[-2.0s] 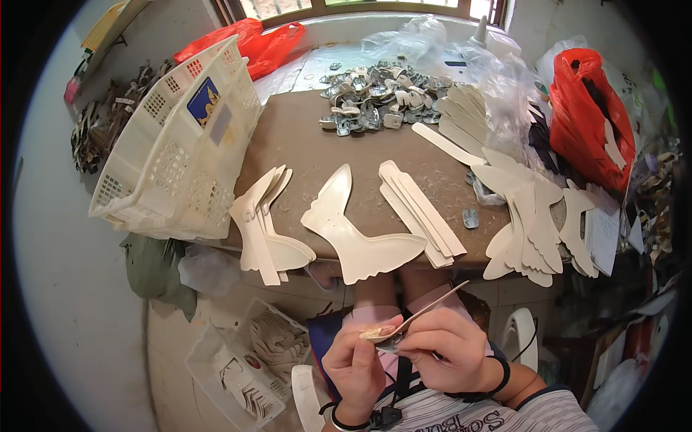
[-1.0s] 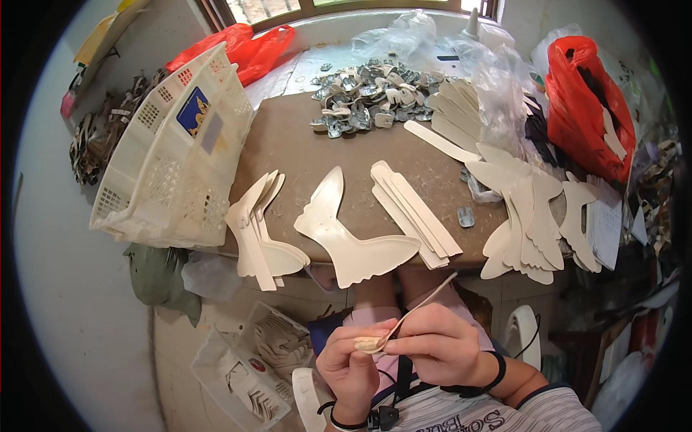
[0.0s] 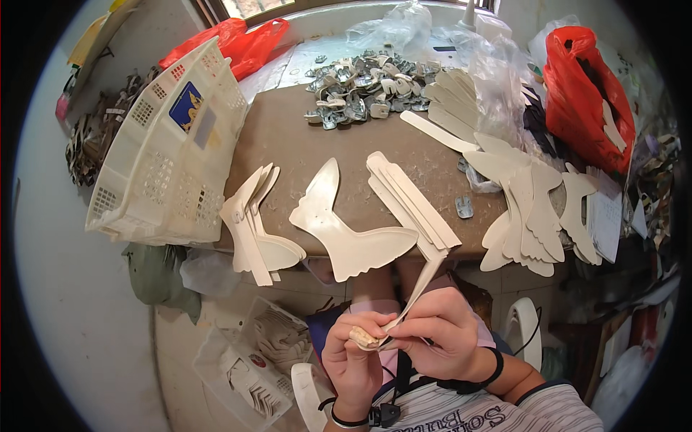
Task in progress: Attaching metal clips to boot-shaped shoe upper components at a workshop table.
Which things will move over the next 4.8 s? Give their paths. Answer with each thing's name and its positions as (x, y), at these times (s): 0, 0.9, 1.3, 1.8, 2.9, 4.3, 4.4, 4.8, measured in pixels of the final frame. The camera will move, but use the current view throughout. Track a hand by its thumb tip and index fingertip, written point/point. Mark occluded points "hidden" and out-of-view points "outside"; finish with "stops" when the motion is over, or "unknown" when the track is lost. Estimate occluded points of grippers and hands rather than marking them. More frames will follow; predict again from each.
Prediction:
cream leather strap: (414, 297) (419, 312) (423, 309) (419, 307) (425, 302) (415, 296) (413, 297) (399, 326)
metal clip with cream cover: (385, 342) (384, 344) (375, 343) (390, 339) (399, 341) (390, 349) (396, 344) (404, 350)
left hand: (351, 347)/(372, 335) (363, 347)/(383, 332) (346, 343)/(368, 331) (355, 350)/(372, 333) (372, 344)/(382, 333) (377, 356)/(380, 340) (406, 353)/(388, 335) (413, 361)/(397, 347)
right hand: (393, 338)/(398, 327) (415, 337)/(409, 332) (411, 340)/(395, 333) (408, 336)/(414, 323) (415, 336)/(418, 328) (407, 342)/(411, 332) (410, 338)/(413, 327) (420, 349)/(420, 339)

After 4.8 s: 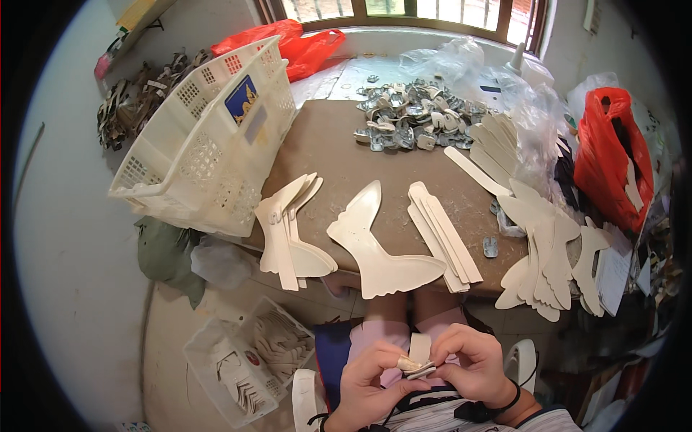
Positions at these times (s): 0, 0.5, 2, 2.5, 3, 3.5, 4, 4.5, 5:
cream leather strap: (419, 348) (421, 354) (422, 352) (407, 363) (434, 341) (473, 338) (462, 337) (461, 326) hidden
metal clip with cream cover: (419, 370) (428, 331) (449, 332) (442, 327) (448, 332) hidden hidden hidden hidden
cream boot-shaped shoe upper: (368, 251) (368, 251) (377, 245) (412, 313) (440, 318) (415, 373) (388, 368) (400, 361) (413, 365)
left hand: (426, 381)/(416, 366) (422, 348)/(412, 333) (365, 244)/(344, 210) (389, 342)/(379, 326) (406, 348)/(403, 332) (385, 382)/(376, 364) (365, 374)/(365, 361) (377, 370)/(369, 354) (409, 378)/(387, 369)
right hand: (433, 372)/(436, 362) (429, 341)/(432, 320) (448, 347)/(451, 329) (434, 337)/(440, 324) (440, 338)/(446, 326) (408, 372)/(413, 366) (406, 376)/(400, 364) (409, 365)/(412, 355) (414, 371)/(417, 365)

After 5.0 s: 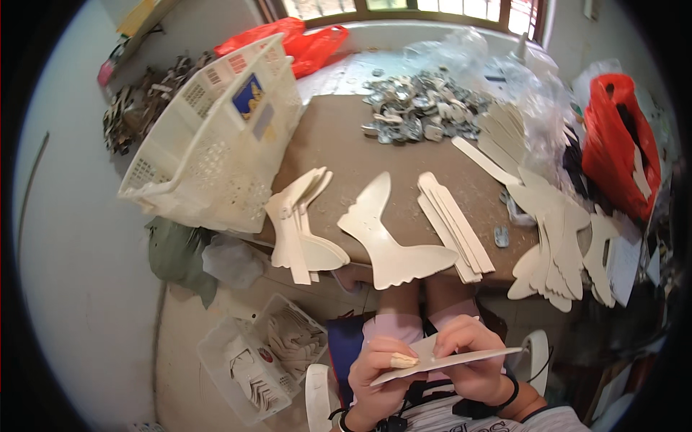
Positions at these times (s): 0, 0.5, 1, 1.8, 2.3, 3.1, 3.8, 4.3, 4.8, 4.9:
cream boot-shaped shoe upper: (430, 357) (446, 351) (434, 365) (440, 373) (299, 236) stops
metal clip with cream cover: hidden hidden hidden hidden hidden hidden (511, 195) (520, 259) (518, 280) (512, 295)
cream leather strap: hidden hidden hidden hidden hidden (456, 218) (469, 229) (483, 232) (510, 295) (506, 294)
left hand: (426, 371)/(404, 362) (437, 364)/(428, 356) (425, 376)/(410, 369) (425, 403)/(419, 396) (286, 221)/(287, 223) (381, 242)/(369, 227) (461, 211)/(446, 187) (463, 202)/(459, 189) (488, 283)/(488, 266) (484, 296)/(486, 277)
right hand: (432, 364)/(435, 357) (442, 363)/(451, 353) (434, 394)/(439, 383) (442, 404)/(448, 395) (481, 289)/(474, 273) (456, 127)/(453, 118) (518, 199)/(505, 185) (527, 262)/(521, 252) (516, 282)/(519, 269) (512, 297)/(514, 284)

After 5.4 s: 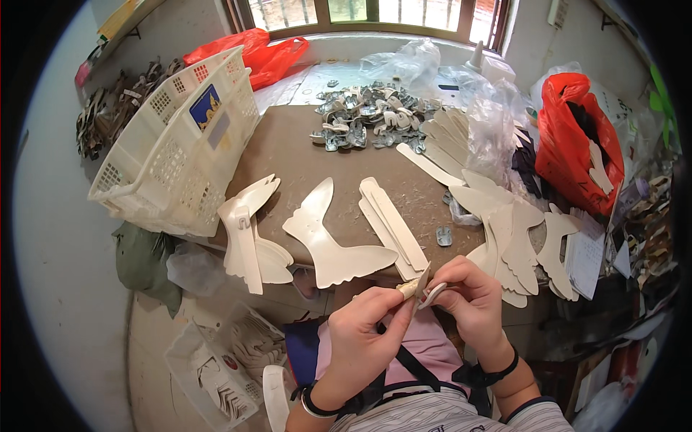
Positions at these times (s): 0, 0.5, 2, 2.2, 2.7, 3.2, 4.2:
metal clip with cream cover: (432, 295) (415, 306) (352, 350) (355, 348) (349, 345) (358, 349) (367, 360)
cream leather strap: (422, 284) (406, 294) (376, 315) (378, 312) (383, 311) (393, 303) (389, 313)
left hand: (407, 306)/(409, 291) (398, 321)/(394, 302) (335, 347)/(348, 338) (337, 348)/(346, 340) (359, 350)/(353, 332) (364, 353)/(361, 337) (379, 363)/(363, 350)
right hand: (434, 296)/(434, 284) (417, 309)/(416, 287) (359, 353)/(368, 342) (364, 347)/(374, 336) (376, 345)/(369, 333) (374, 345)/(380, 334) (380, 355)/(385, 344)

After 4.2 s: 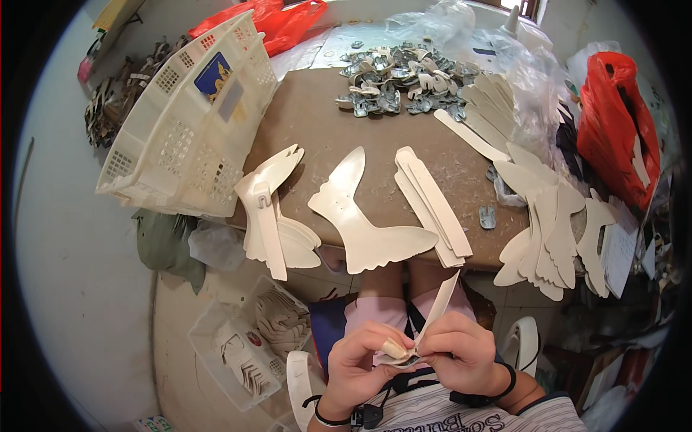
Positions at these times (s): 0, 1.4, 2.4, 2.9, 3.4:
metal clip with cream cover: (402, 361) (431, 309) (441, 312) (425, 325) hidden
cream leather strap: (434, 314) (418, 326) hidden hidden (448, 324)
cream boot-shaped shoe upper: (356, 227) (356, 227) (429, 285) (429, 309) (384, 369)
left hand: (415, 364)/(399, 351) (387, 284)/(373, 254) (396, 327)/(399, 313) (426, 348)/(407, 325) (343, 373)/(377, 362)
right hand: (416, 354)/(424, 345) (435, 325)/(441, 309) (446, 321)/(442, 309) (423, 328)/(434, 317) (397, 366)/(405, 360)

